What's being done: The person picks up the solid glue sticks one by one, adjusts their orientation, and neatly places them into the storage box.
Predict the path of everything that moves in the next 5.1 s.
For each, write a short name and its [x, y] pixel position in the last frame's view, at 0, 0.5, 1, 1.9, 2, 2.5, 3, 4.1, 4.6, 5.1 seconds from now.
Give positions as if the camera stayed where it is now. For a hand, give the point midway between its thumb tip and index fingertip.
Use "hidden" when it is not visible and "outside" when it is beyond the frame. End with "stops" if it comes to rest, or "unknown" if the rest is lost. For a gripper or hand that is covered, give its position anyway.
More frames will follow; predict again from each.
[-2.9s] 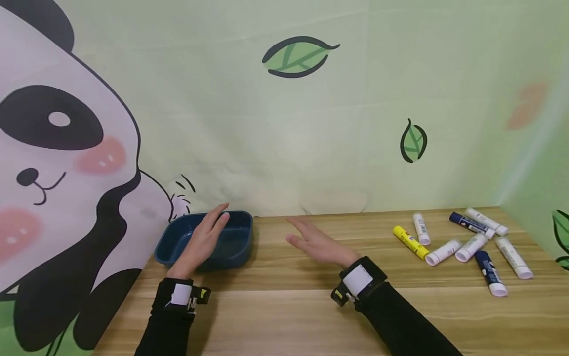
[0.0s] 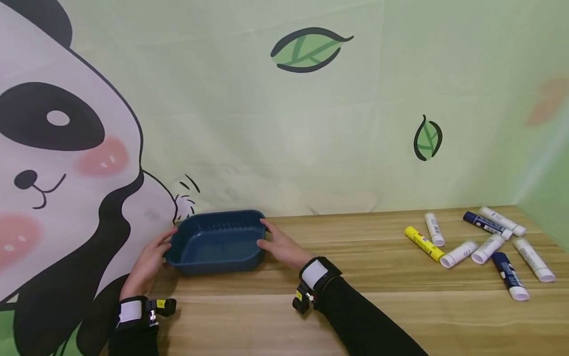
dark blue plastic storage box: [216, 241] [233, 237] [266, 235] [326, 243] [330, 244] [340, 252] [344, 260] [343, 266] stops
left hand: [179, 230] [194, 225] [222, 224] [271, 232] [274, 233] [282, 239] [286, 243] [287, 251] stops
right hand: [259, 225] [276, 221] [307, 220] [366, 227] [369, 228] [378, 236] [381, 245] [381, 250] stops

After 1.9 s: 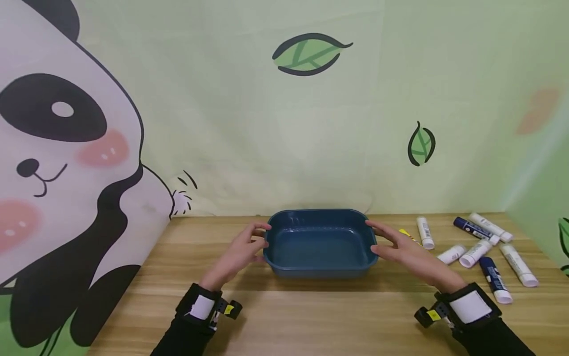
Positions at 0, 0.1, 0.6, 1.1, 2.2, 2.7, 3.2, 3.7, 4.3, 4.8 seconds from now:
dark blue plastic storage box: [320, 242] [323, 244] [333, 251] [337, 259] [336, 265] stops
left hand: [267, 230] [270, 231] [277, 237] [281, 242] [281, 249] [280, 248] stops
right hand: [359, 228] [362, 229] [371, 237] [373, 245] stops

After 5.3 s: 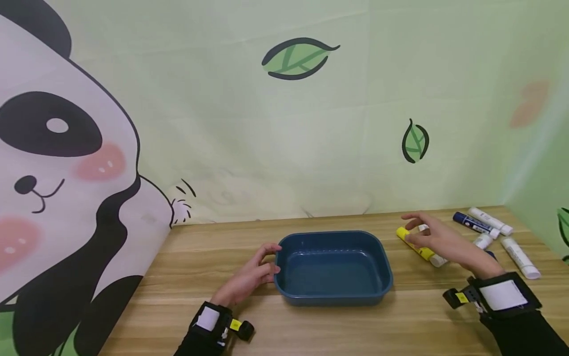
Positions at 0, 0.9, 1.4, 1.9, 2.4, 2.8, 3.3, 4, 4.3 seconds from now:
right hand: [390, 223] [394, 224] [393, 229] stops

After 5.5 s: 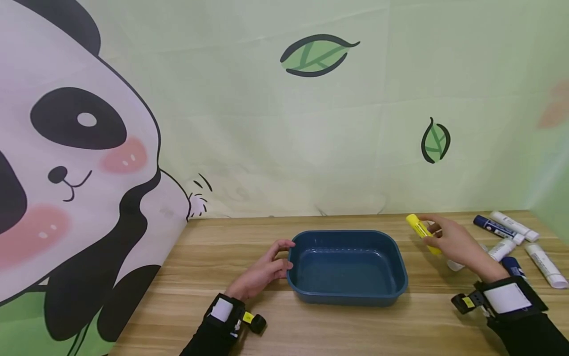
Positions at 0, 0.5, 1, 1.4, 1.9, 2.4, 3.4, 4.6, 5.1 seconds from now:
yellow glue stick: [424, 234] [419, 230] [416, 228] [415, 227] [412, 227] [406, 231] [393, 240] [387, 251] [387, 253]
right hand: [406, 225] [402, 221] [400, 219] [399, 218] [397, 218] [390, 221] [377, 229] [368, 239] [365, 245]

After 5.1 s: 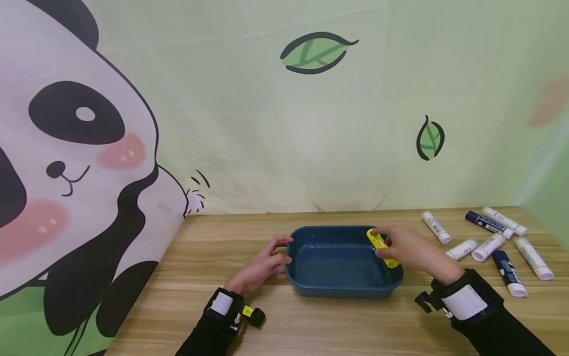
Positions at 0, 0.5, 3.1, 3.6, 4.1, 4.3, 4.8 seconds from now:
yellow glue stick: [383, 248] [381, 250] hidden hidden [383, 265] stops

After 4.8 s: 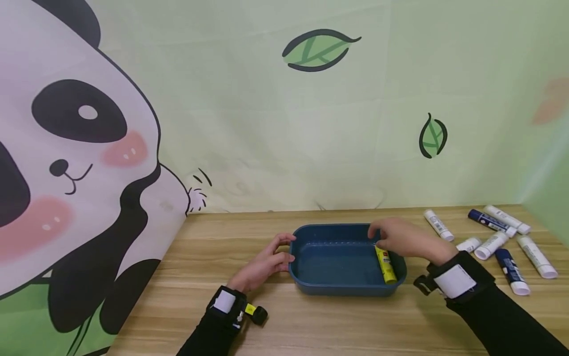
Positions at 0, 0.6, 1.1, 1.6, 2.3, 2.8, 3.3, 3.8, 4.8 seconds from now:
right hand: [362, 237] [366, 233] [373, 230] [387, 222] [399, 216] [408, 210] [414, 210] [419, 211] [419, 210]

